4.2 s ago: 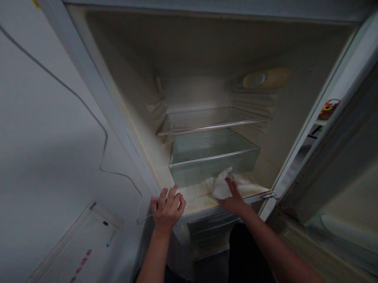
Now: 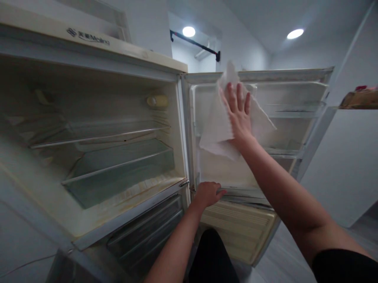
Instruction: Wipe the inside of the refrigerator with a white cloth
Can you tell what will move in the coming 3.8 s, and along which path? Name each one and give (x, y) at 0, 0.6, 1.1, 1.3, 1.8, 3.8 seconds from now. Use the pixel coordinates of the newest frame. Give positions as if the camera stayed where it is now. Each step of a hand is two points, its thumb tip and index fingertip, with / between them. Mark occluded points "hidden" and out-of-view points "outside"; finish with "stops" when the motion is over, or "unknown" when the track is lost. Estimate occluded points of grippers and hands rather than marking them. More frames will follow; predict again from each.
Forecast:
white cloth: (227, 119) (208, 138) (226, 135) (209, 130) (203, 127) (263, 119)
refrigerator door with clear racks: (260, 141) (250, 140) (251, 140) (252, 140) (245, 141) (249, 143)
right hand: (218, 118)/(220, 99) (192, 131)/(200, 131) (219, 122)/(227, 130) (205, 136)/(217, 129) (197, 134)/(197, 125) (246, 111)/(234, 97)

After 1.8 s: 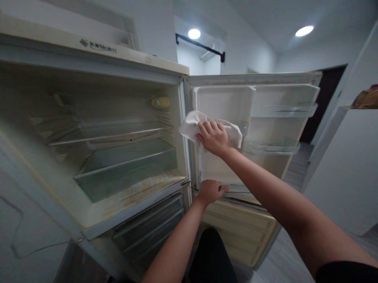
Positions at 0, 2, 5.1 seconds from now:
white cloth: (204, 127) (260, 120) hidden
left hand: (228, 189)/(219, 191) (229, 190)/(219, 191) (220, 197)/(213, 193)
right hand: (198, 134)/(198, 125) (242, 112)/(232, 98) unknown

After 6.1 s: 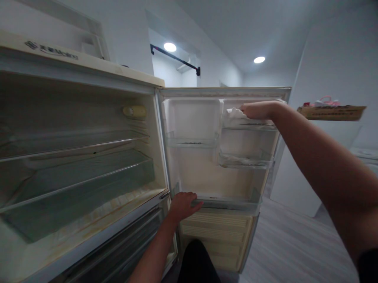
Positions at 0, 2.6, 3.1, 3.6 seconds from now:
white cloth: (237, 116) hidden (244, 145) (240, 143)

